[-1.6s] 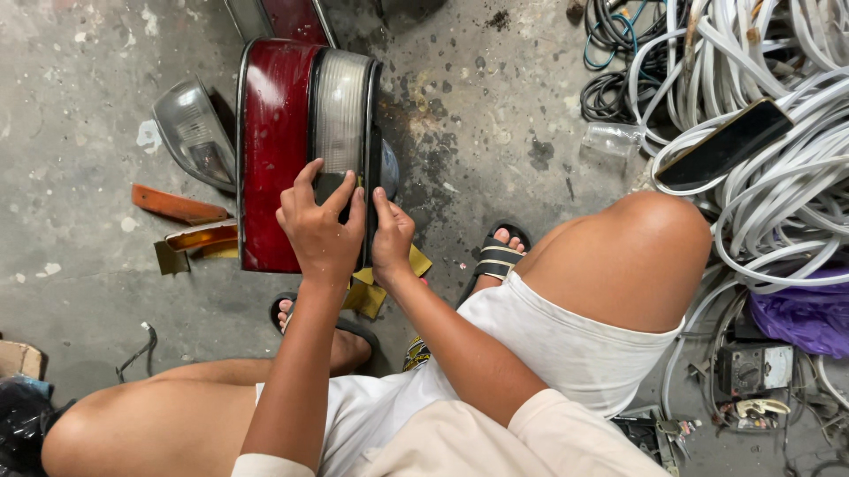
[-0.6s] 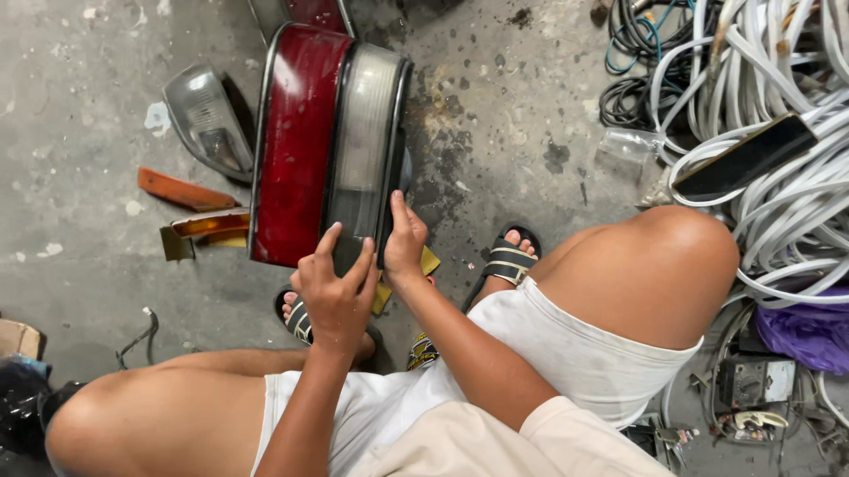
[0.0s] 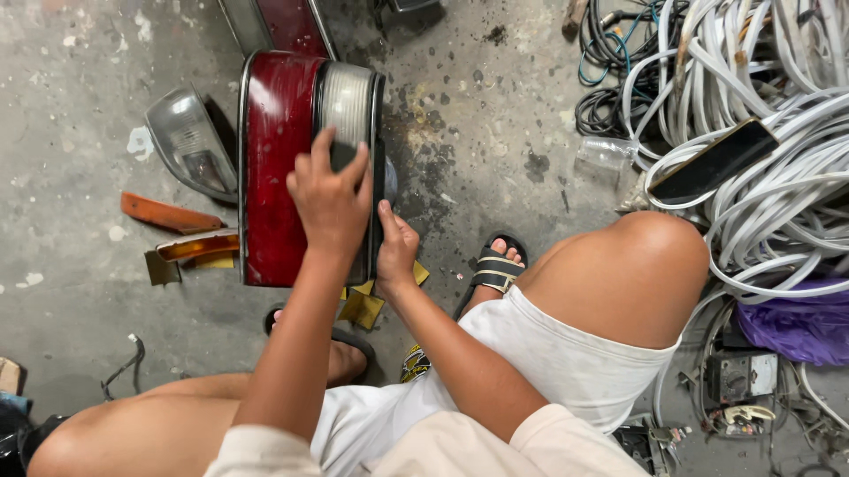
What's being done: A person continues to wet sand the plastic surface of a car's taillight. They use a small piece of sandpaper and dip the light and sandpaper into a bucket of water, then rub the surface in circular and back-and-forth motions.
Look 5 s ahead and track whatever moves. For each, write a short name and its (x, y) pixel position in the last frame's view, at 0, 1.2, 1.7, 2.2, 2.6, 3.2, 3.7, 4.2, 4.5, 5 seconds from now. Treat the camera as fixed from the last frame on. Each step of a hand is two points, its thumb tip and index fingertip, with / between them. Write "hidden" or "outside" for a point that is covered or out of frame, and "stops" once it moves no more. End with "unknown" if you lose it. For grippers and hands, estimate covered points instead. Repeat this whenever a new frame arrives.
red and clear car taillight: (309, 170) (311, 171) (310, 168) (319, 163) (326, 162) (318, 162) (314, 169) (297, 185) (303, 190) (243, 215)
small dark sandpaper piece: (344, 158) (343, 251) (347, 182) (354, 144) (355, 187) (357, 117) (362, 142) (335, 116) (311, 252) (335, 260)
left hand: (364, 166)/(366, 154) (360, 254)/(364, 245) (365, 184)/(368, 177) (376, 148)/(377, 137) (374, 190)/(377, 175) (374, 125)/(376, 114) (380, 148)/(383, 139) (358, 131)/(342, 104) (310, 252)/(306, 232) (317, 271)/(289, 224)
right hand: (381, 201)/(373, 224) (380, 204)/(370, 230) (381, 199)/(370, 224) (389, 208)/(404, 240) (391, 208)/(392, 238) (390, 205)/(387, 235) (392, 210)/(377, 228) (384, 209)/(371, 231) (389, 207)/(385, 219) (346, 249)/(342, 241)

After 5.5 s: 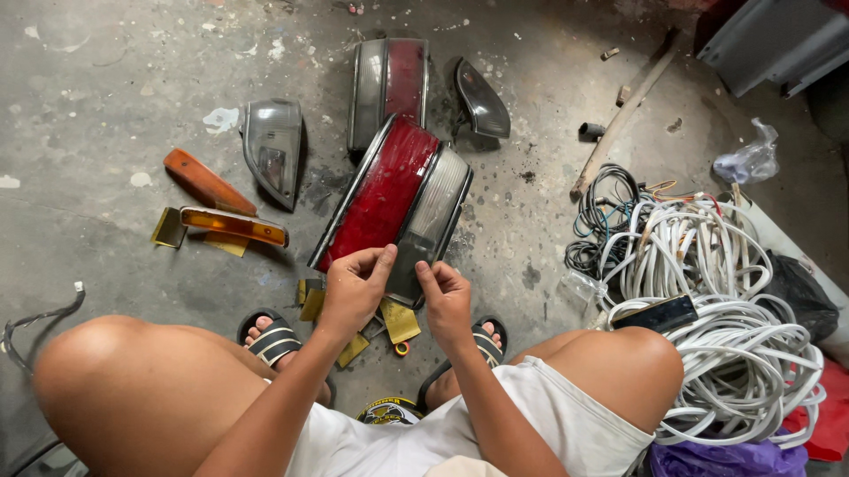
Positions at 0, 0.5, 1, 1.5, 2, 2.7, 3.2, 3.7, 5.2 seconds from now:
small dark sandpaper piece: (409, 269) (406, 279) (411, 298) (410, 283) (409, 279) (460, 263) (462, 224) (441, 229) (430, 270)
left hand: (392, 247)/(398, 251) (400, 240)/(402, 262) (413, 251)/(409, 281) (397, 245)/(400, 271) (401, 240)/(397, 267) (334, 223)/(304, 217) (348, 243)/(313, 235) (336, 233)/(319, 229) (333, 200)/(320, 166)
right hand: (422, 263)/(422, 289) (409, 275)/(417, 266) (413, 276)/(419, 273) (455, 256)/(424, 259) (415, 281)/(415, 280) (467, 255)/(470, 260) (470, 223)/(471, 210) (440, 217)/(442, 217) (430, 263)/(434, 261)

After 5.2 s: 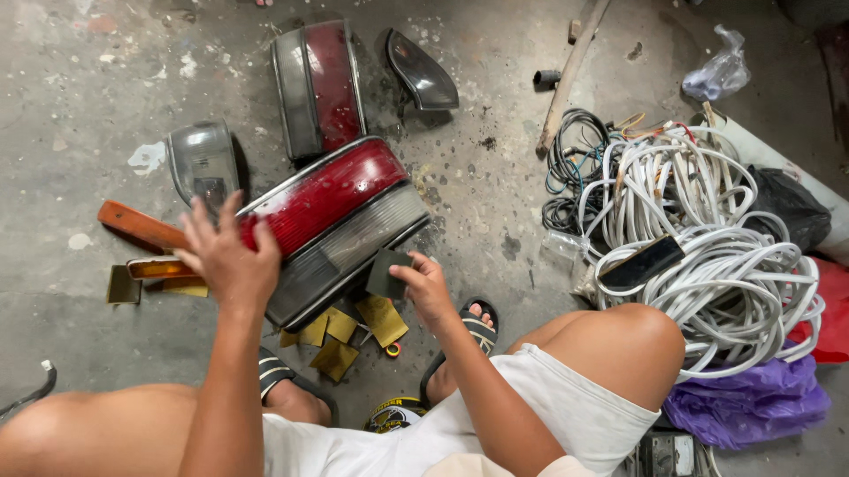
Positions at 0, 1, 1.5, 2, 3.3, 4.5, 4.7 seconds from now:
small dark sandpaper piece: (389, 274) (422, 243) (419, 252) (372, 267) (394, 244) (400, 245) (377, 268)
left hand: (262, 227)/(239, 195) (347, 215)/(317, 174) stops
right hand: (386, 268)/(391, 264) (424, 238)/(422, 233) (425, 241)/(420, 239) (374, 274)/(362, 254) (399, 249)/(391, 240) (419, 256)/(395, 239) (376, 272)/(373, 253)

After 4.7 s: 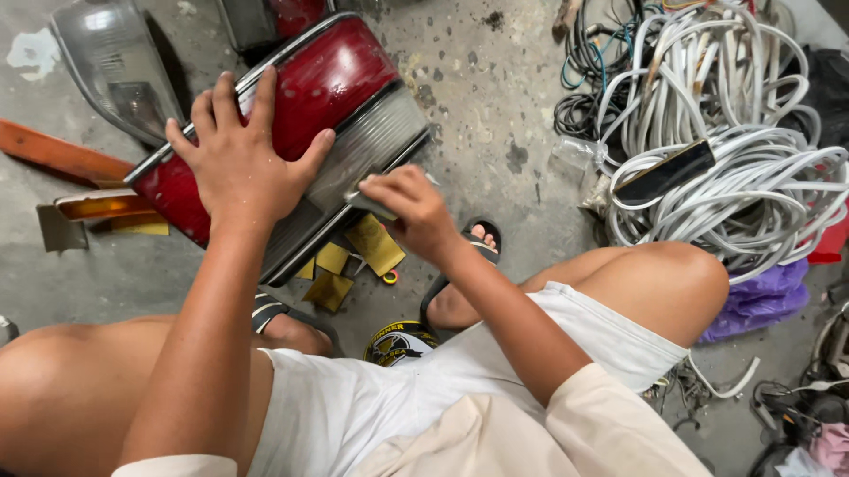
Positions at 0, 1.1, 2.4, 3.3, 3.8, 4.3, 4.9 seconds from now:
red and clear car taillight: (285, 146) (286, 147) (312, 151) (332, 122) (350, 119) (352, 123) (343, 127)
small dark sandpaper piece: (370, 204) (376, 177) (325, 190) (352, 186) (374, 178) (404, 158) (392, 175)
left hand: (328, 132)/(268, 72) (330, 131)/(268, 73) (321, 200)/(337, 168) (360, 183)/(354, 173) (380, 175)/(376, 164) (406, 158)/(405, 150) (389, 179)/(394, 159)
right hand: (369, 208)/(364, 185) (398, 182)/(376, 169) (370, 177)/(371, 182) (422, 81)/(399, 96) (414, 88)/(410, 112) stops

